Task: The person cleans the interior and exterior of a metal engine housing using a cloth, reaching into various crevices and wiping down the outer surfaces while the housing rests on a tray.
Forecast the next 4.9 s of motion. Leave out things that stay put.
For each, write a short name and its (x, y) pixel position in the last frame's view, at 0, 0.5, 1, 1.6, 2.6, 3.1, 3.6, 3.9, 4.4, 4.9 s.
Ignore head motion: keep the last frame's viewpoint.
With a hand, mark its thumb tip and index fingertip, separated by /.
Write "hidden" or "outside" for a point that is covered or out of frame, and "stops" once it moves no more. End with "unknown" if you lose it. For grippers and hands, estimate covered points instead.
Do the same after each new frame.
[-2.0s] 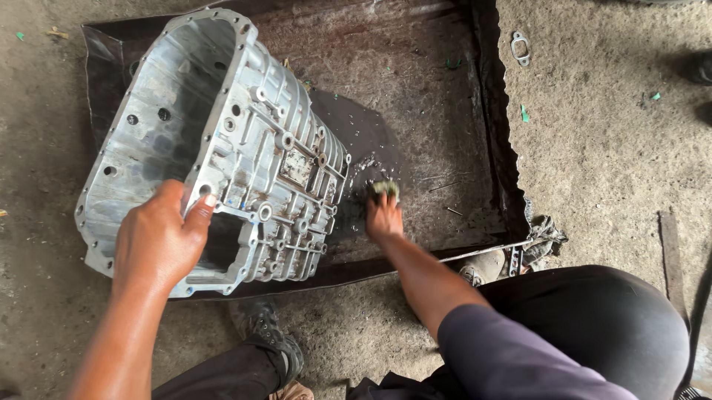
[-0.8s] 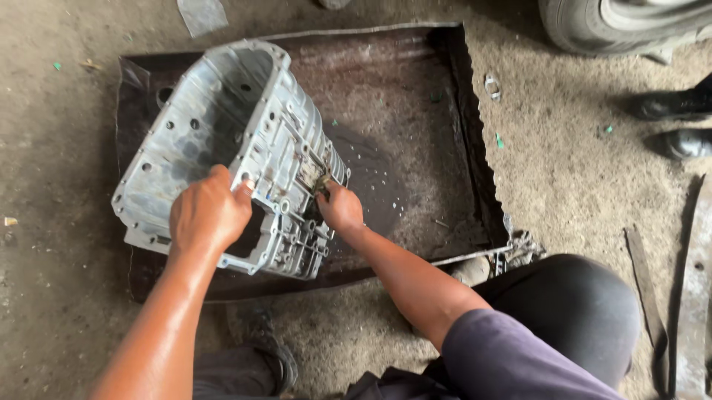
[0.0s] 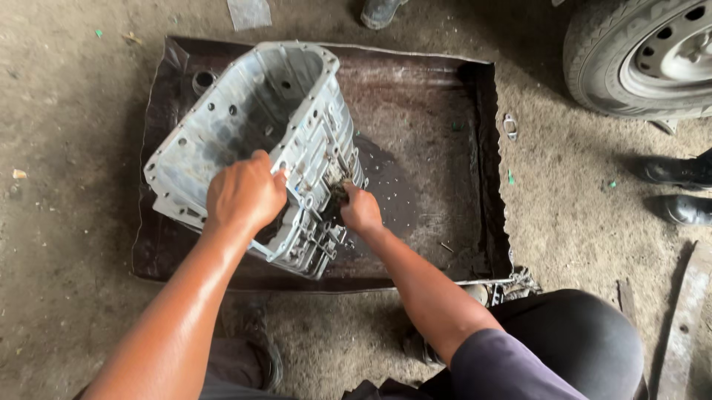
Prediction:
silver metal engine housing: (260, 160) (253, 153) (256, 151) (256, 153) (250, 162) (249, 157) (245, 166) (247, 167) (248, 152) (255, 154)
dirty olive-green cloth: (340, 192) (330, 181) (334, 184) (335, 185) (333, 190) (335, 174) (329, 176) (333, 181) (334, 175) (331, 182)
right hand: (340, 195)/(341, 183) (330, 181)/(334, 175) (333, 188)/(334, 177) (332, 190)/(333, 183) (330, 189)/(331, 182) (329, 179)/(333, 174) (328, 183)/(333, 182) stops

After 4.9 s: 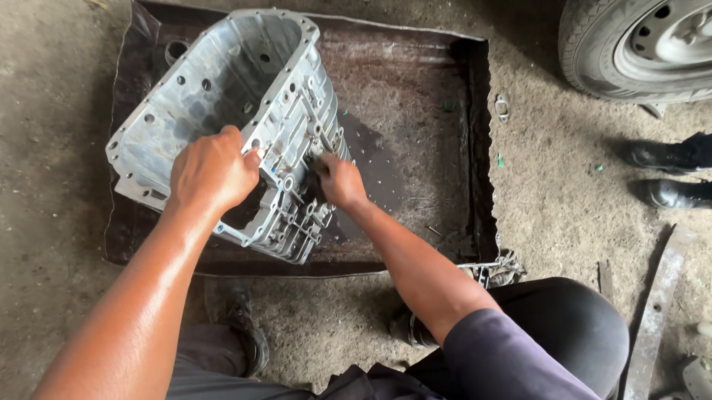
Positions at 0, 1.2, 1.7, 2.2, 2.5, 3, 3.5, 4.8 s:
silver metal engine housing: (236, 138) (261, 130) (256, 131) (244, 135) (233, 135) (234, 140) (238, 131) (250, 127)
dirty olive-green cloth: (319, 167) (303, 179) (307, 187) (284, 159) (312, 117) (323, 108) (361, 171) (355, 197)
left hand: (256, 153)/(232, 152) (260, 153)/(235, 152) (261, 154)/(237, 155) (264, 157)/(240, 158) (265, 158)/(241, 158) (263, 160)/(241, 160) (265, 156)/(241, 159) (284, 168)/(248, 155)
right hand: (321, 169)/(322, 164) (310, 191)/(308, 175) (314, 194)/(310, 181) (291, 171)/(291, 157) (319, 126)/(325, 122) (331, 120)/(337, 96) (371, 172)/(373, 165) (349, 194)/(350, 191)

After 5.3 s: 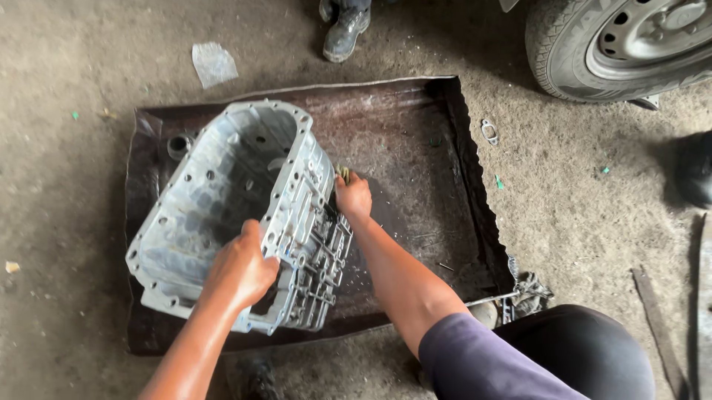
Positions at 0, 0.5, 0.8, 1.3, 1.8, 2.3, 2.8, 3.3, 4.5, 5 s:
silver metal engine housing: (243, 220) (246, 221) (242, 220) (242, 232) (258, 229) (263, 228) (257, 242) (253, 241) (252, 234) (251, 231)
dirty olive-green cloth: (343, 177) (350, 191) (342, 187) (360, 251) (387, 287) (380, 289) (370, 297) stops
left hand: (274, 258)/(255, 243) (272, 258)/(255, 242) (273, 250)/(253, 236) (269, 237)/(260, 225) (276, 225)/(260, 213) (283, 227)/(270, 218) (291, 239)/(276, 233) (285, 239)/(273, 232) (277, 232)/(265, 225) (278, 229)/(269, 219)
right hand: (338, 177)/(348, 181) (351, 189)/(358, 191) (343, 186)/(349, 188) (365, 247)/(368, 249) (389, 279)/(397, 277) (382, 287)/(389, 281) (373, 292)/(380, 286) (372, 294)/(379, 285) (372, 301)/(378, 296) (372, 299)/(377, 296)

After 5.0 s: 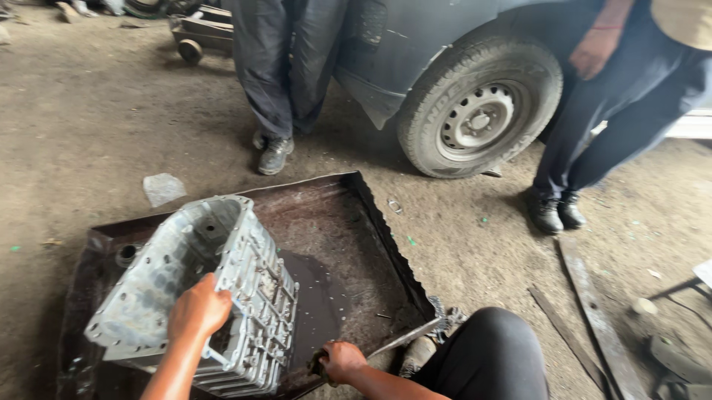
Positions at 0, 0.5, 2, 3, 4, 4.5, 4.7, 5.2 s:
dirty olive-green cloth: (319, 362) (320, 361) (293, 365) (315, 352) (317, 360) stops
left hand: (224, 291)/(216, 288) (227, 292)/(217, 286) (230, 297)/(205, 280) (216, 296)/(204, 299) (225, 299)/(222, 280) (226, 300)/(223, 297) stops
right hand: (320, 359)/(325, 357) (322, 361)/(329, 355) (297, 357)/(302, 351) (320, 348)/(324, 339) (319, 356)/(325, 351) stops

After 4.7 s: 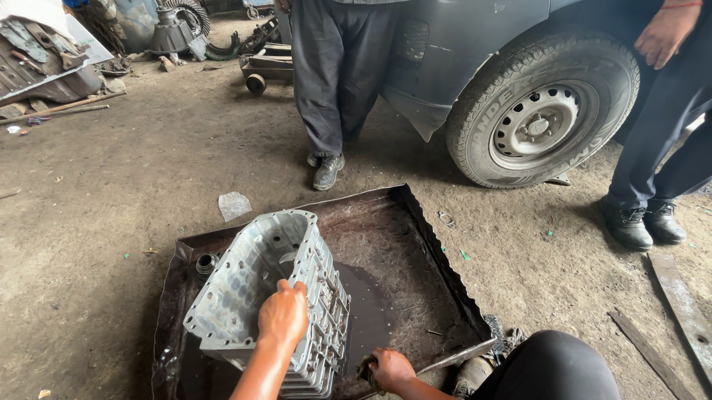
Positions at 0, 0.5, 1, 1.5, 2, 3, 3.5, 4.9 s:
dirty olive-green cloth: (367, 369) (371, 370) (367, 369) (368, 371) (369, 372) (366, 367) (368, 377) (371, 354)
left hand: (295, 300)/(294, 295) (295, 295)/(293, 298) (292, 300)/(293, 294) (297, 291)/(293, 295) (303, 291)/(299, 296) (273, 287)/(269, 289) (262, 291)/(256, 283) (285, 311)/(273, 313)
right hand: (371, 365)/(377, 361) (374, 366)/(379, 363) (370, 365)/(374, 358) (372, 367)/(376, 356) (373, 368)/(377, 359) (369, 363)/(375, 358) (370, 369)/(374, 364) (371, 347)/(374, 342)

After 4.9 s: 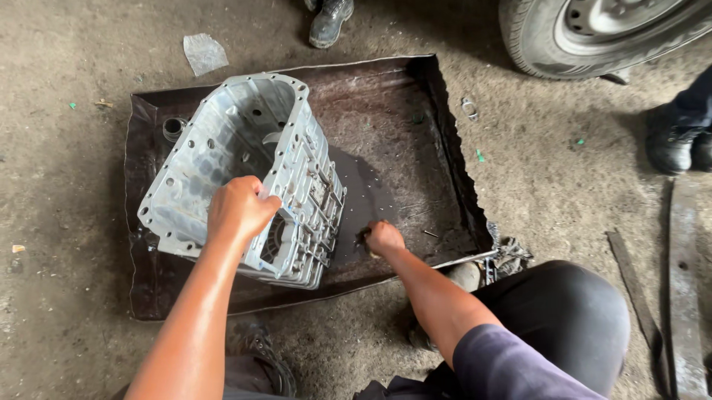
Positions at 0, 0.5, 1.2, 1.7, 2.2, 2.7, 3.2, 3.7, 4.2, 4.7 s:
silver metal engine housing: (247, 183) (248, 176) (250, 176) (257, 175) (234, 184) (226, 195) (220, 197) (220, 196) (218, 194) (211, 197)
dirty olive-green cloth: (365, 239) (357, 215) (358, 227) (365, 233) (327, 199) (317, 232) (306, 234) stops
left hand: (273, 200)/(259, 199) (273, 194)/(253, 194) (276, 198)/(255, 203) (277, 196)/(258, 204) (273, 185)/(250, 196) (264, 175)/(246, 189) (265, 178)/(251, 187) (270, 179)/(257, 186) stops
right hand: (366, 232)/(369, 227) (372, 235)/(363, 217) (362, 246)/(354, 232) (363, 246)/(363, 237) (334, 198)/(334, 196) (319, 237)/(321, 217) (307, 241)/(303, 223) (310, 248)/(303, 233) (312, 252)/(301, 239) (310, 245)/(306, 231)

